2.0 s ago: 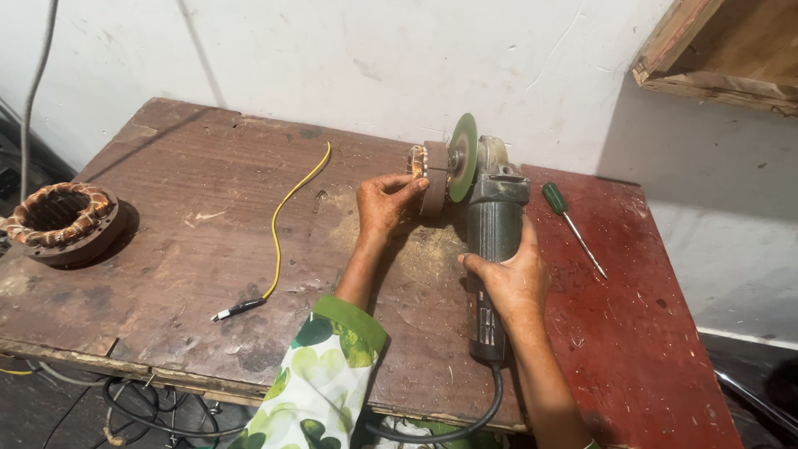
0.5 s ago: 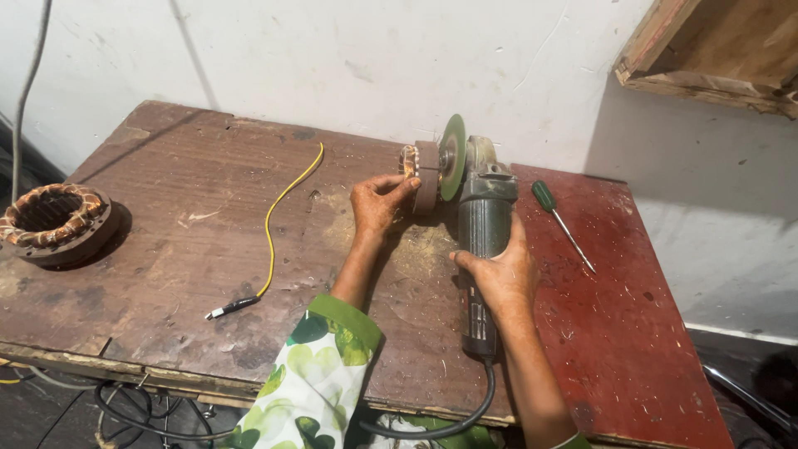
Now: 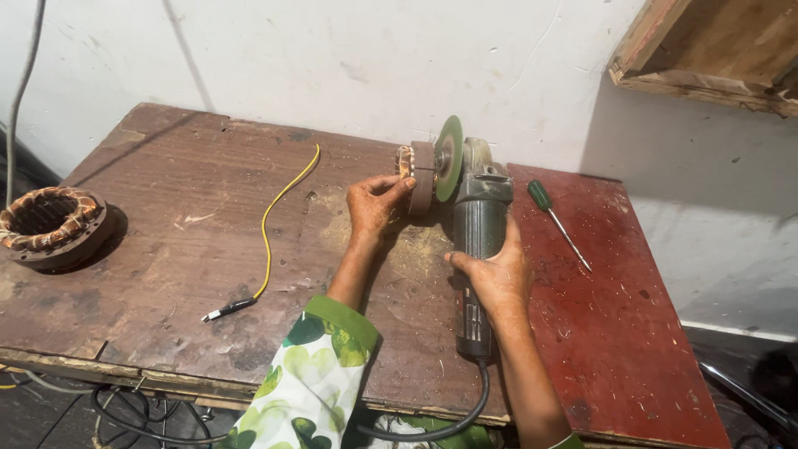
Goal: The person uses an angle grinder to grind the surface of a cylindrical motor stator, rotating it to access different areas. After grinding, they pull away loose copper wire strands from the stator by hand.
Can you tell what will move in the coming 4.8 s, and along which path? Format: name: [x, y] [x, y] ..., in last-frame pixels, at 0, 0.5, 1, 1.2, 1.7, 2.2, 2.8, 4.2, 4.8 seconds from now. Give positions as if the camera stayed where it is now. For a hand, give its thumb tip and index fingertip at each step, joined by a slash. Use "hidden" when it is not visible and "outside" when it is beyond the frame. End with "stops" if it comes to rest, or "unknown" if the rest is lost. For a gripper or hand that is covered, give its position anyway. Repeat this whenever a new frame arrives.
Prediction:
angle grinder with green disc: [479, 231] [480, 233] [479, 232] [479, 232] [479, 232] [478, 233] [478, 233] [478, 233] [517, 222]
right hand: [450, 258]/[508, 208] [453, 260]/[509, 209] [451, 262]/[508, 211] [451, 262]/[507, 211] [453, 260]/[510, 211] [451, 263]/[507, 212] [451, 263]/[508, 213] [452, 265]/[502, 215] [483, 253]/[537, 209]

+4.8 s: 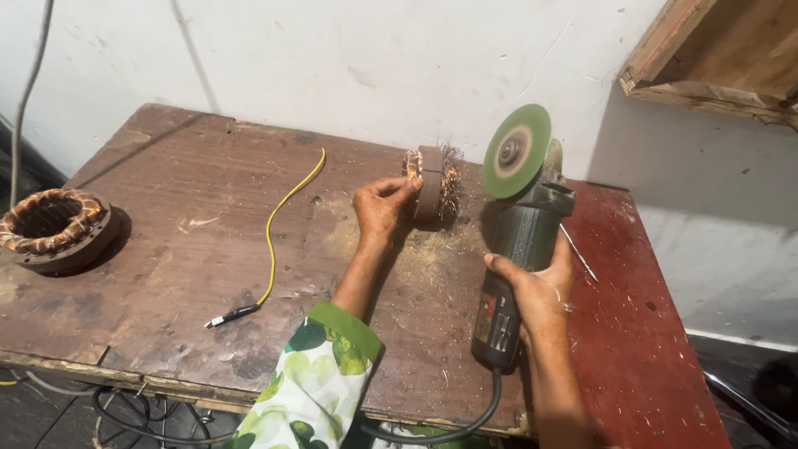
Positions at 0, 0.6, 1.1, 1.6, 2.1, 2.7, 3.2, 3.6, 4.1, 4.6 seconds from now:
angle grinder with green disc: [524, 231] [524, 188] [515, 184] [501, 190] [506, 193] [506, 193] [512, 195] [509, 194] [504, 210] [499, 212]
small copper-wound motor stator: [429, 183] [415, 181] [416, 180] [422, 182] [427, 195] [428, 215] stops
left hand: [423, 170]/[418, 165] [405, 152]/[401, 155] [400, 152]/[399, 158] [407, 153]/[404, 160] [417, 156]/[391, 142] [453, 300]/[445, 279] [457, 299]/[450, 279] [459, 310]/[457, 270] [452, 314]/[456, 285] [463, 198]/[415, 152]
right hand: [489, 261]/[544, 218] [487, 210]/[540, 177] [496, 211]/[504, 178] [492, 207]/[474, 190] [494, 207]/[477, 190] [504, 213]/[474, 200] [510, 214]/[488, 189] [507, 215]/[475, 203] [493, 224]/[466, 216] [492, 217]/[467, 212]

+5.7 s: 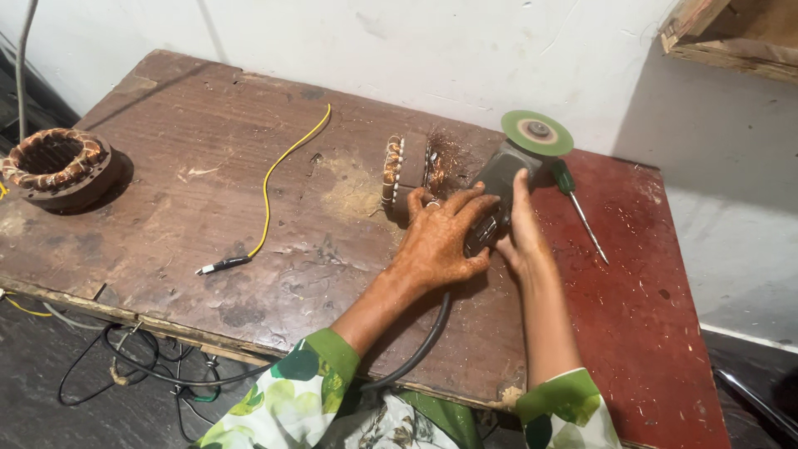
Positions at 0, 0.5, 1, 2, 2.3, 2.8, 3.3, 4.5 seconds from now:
small copper-wound motor stator: [410, 175] [410, 175] [410, 175] [411, 156] [412, 156] [410, 158] [415, 154] [412, 152]
left hand: [484, 260]/[494, 196] [475, 269]/[482, 209] [478, 273]/[479, 225] [422, 127]/[423, 143] [412, 141]/[419, 150] [410, 140]/[413, 148] [418, 144]/[419, 141] [403, 141]/[417, 155]
right hand: [518, 164]/[485, 178] [459, 140]/[471, 156] [456, 152]/[463, 166] [451, 131]/[444, 147] [441, 140]/[451, 134] [434, 160]/[461, 133] [429, 161]/[447, 143] [449, 141]/[469, 108]

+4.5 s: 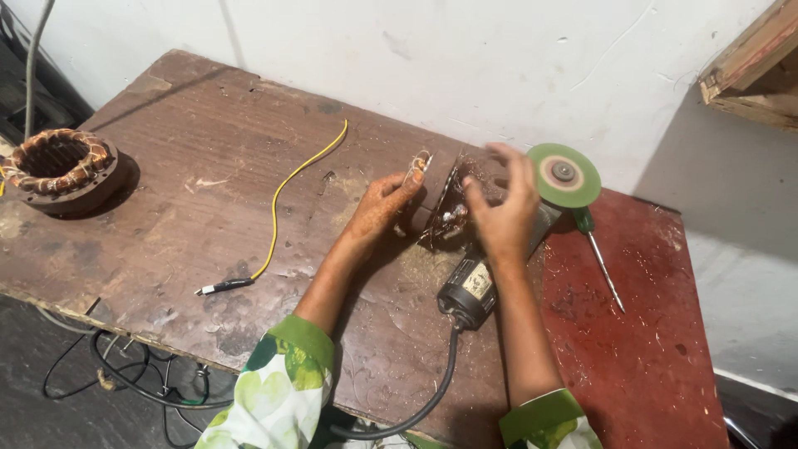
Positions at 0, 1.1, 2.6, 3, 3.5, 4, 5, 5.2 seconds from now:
small copper-wound motor stator: [433, 195] [435, 210] [429, 212] [428, 210] [429, 211] [417, 205] [423, 202] [417, 196]
left hand: [421, 177]/[434, 189] [446, 176]/[436, 180] [433, 170]/[427, 178] [436, 167]/[434, 176] [439, 164]/[434, 176] [420, 156]/[420, 171] [428, 151]/[423, 164] [419, 146]/[417, 159]
right hand: [468, 177]/[492, 145] [457, 202]/[464, 183] [457, 191]/[462, 181] [450, 208]/[465, 184] [452, 204]/[458, 185] [456, 196]/[469, 172] [464, 175]/[478, 160] [420, 205]/[435, 181]

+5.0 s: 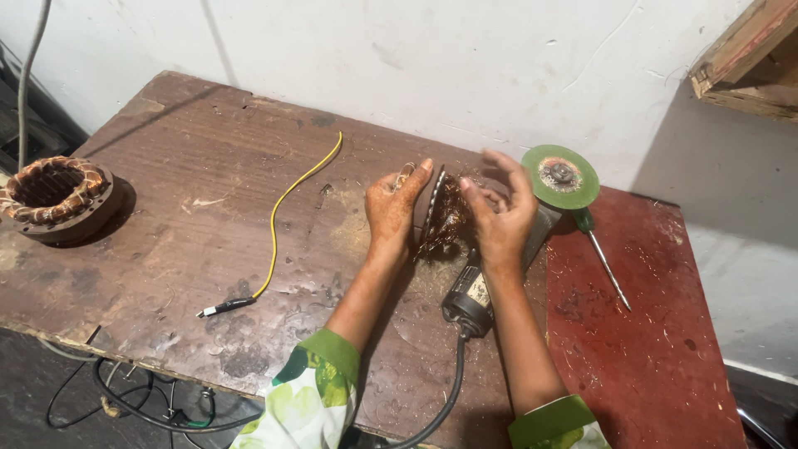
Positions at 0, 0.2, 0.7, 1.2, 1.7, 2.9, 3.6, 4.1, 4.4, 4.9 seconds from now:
clump of loose copper wire strands: hidden hidden hidden [458, 211] [456, 209] [450, 223] [446, 226] [450, 219] [455, 209] [451, 215]
left hand: [429, 157]/[425, 169] [420, 152]/[418, 165] [433, 161]/[424, 168] [432, 162]/[425, 170] [422, 166]/[418, 171] [442, 216]/[437, 181] [433, 189]/[432, 200] [433, 190]/[428, 201] [430, 187]/[432, 188] [430, 179]/[428, 185]
right hand: [467, 178]/[479, 163] [424, 211]/[438, 186] [459, 182]/[465, 188] [479, 181]/[482, 184] [498, 177]/[501, 167] [457, 186]/[463, 181] [451, 189]/[455, 184] [460, 185]/[463, 182] [441, 206]/[459, 176] [464, 188]/[465, 185]

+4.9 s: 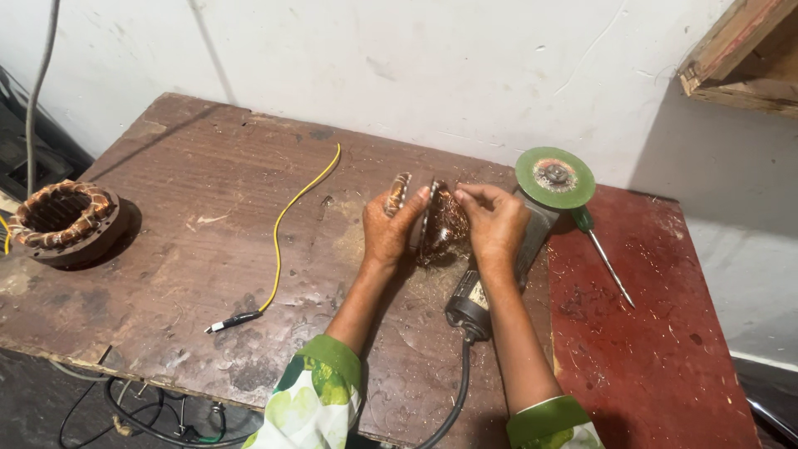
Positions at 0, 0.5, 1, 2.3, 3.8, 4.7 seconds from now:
small copper-wound motor stator: [416, 218] [371, 201] [371, 197] [408, 210] [412, 206] [412, 199]
clump of loose copper wire strands: [451, 220] [462, 207] [470, 143] [462, 154] stops
left hand: [428, 186]/[427, 192] [365, 161]/[373, 167] [365, 154]/[374, 160] [417, 183]/[417, 183] [418, 175]/[417, 183] [418, 181]/[420, 177]
right hand: [462, 193]/[463, 189] [485, 188]/[487, 185] [489, 110]/[491, 102] [449, 182]/[449, 173] [449, 180]/[452, 186] [442, 178]/[445, 162]

